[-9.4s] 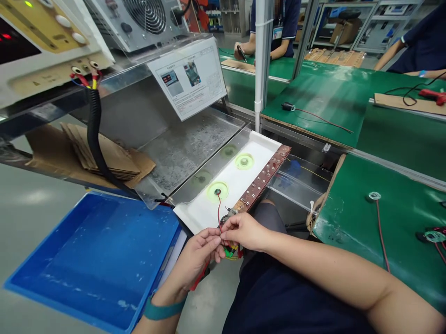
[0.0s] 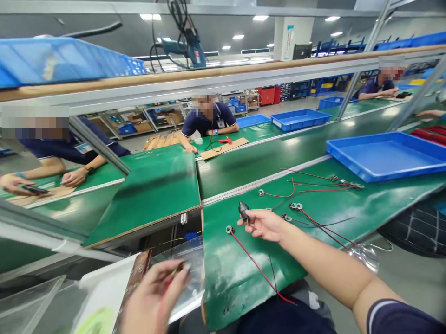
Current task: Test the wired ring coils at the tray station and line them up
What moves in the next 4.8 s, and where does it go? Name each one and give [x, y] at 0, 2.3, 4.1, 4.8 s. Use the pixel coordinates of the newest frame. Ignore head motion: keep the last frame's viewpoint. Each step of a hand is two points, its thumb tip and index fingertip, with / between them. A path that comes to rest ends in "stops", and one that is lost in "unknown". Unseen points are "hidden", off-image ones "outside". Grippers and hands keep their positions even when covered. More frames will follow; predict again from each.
black round plastic housing: [244, 212] [230, 205] [235, 204] [230, 210]
left hand: [182, 275]/[175, 271] [224, 200]/[223, 199] [217, 202]/[220, 203] [211, 203]/[214, 205]
right hand: [244, 212]/[242, 216] [226, 210]/[229, 203] [229, 207]/[236, 200] [231, 215]/[226, 207]

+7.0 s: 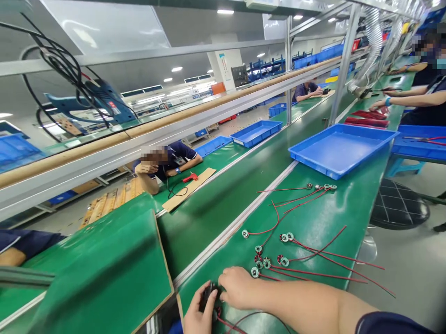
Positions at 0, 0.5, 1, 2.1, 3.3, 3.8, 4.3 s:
ring coil with red and black wires: hidden [210, 311] [213, 299] hidden hidden hidden hidden
black round plastic housing: [210, 294] [204, 306] [208, 295] [224, 270] [206, 293] [213, 281] [219, 271]
left hand: [217, 290]/[211, 283] [199, 284]/[199, 306] [203, 285]/[205, 286] [178, 313]/[195, 294] [195, 294]/[205, 282] unknown
right hand: [221, 300]/[224, 290] [217, 319]/[212, 305] [213, 296]/[213, 289] [217, 282]/[215, 270] [199, 318]/[190, 294] unknown

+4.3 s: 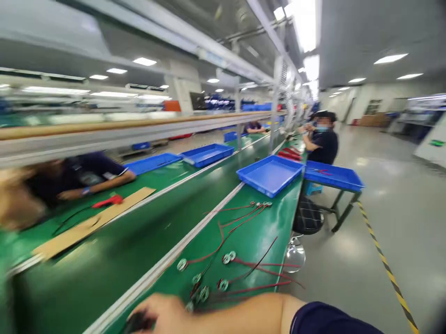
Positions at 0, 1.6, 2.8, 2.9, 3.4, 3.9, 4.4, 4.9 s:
black round plastic housing: [138, 323] outside stops
ring coil with red and black wires: [193, 305] [193, 305] [193, 305] [193, 305] [193, 305] [193, 305] [202, 273] [199, 280]
left hand: [165, 303]/[172, 290] [159, 320]/[166, 318] outside outside outside [187, 329]/[181, 317] [193, 291]/[193, 288] [192, 305]/[190, 297]
right hand: outside/[136, 328] outside outside outside outside [211, 299]/[206, 296] [208, 282]/[205, 277] [192, 283]/[185, 281]

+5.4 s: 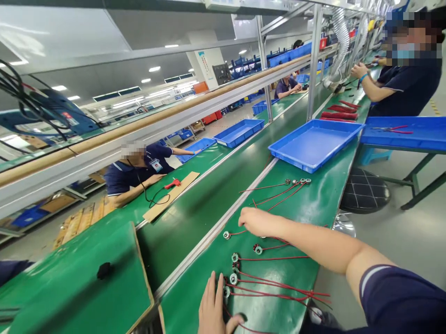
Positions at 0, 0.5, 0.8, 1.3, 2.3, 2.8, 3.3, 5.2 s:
ring coil with red and black wires: [226, 291] hidden hidden hidden [237, 261] stops
ring coil with curved red wire: [226, 235] [226, 235] [226, 235] [222, 230] [237, 236] stops
ring coil with red and black wires: [258, 249] [258, 249] [247, 244] [250, 240] [255, 232] stops
ring coil with red and black wires: hidden [262, 234] hidden hidden [252, 227] stops
ring coil with red and black wires: [287, 182] [287, 182] [287, 182] [287, 182] [287, 179] [281, 167] hidden [266, 219]
ring coil with red and black wires: [295, 182] [295, 182] [295, 182] [295, 182] [295, 182] [295, 182] [295, 182] [289, 154]
left hand: [240, 309]/[220, 278] [239, 277]/[232, 256] [240, 275]/[231, 256] [233, 274]/[225, 257] unknown
right hand: [246, 225]/[239, 228] [261, 245]/[257, 226] [245, 256]/[242, 235] [224, 234]/[224, 230] [283, 182]/[287, 180] [281, 167]/[280, 164] [281, 200]/[277, 202] [286, 154]/[285, 148]

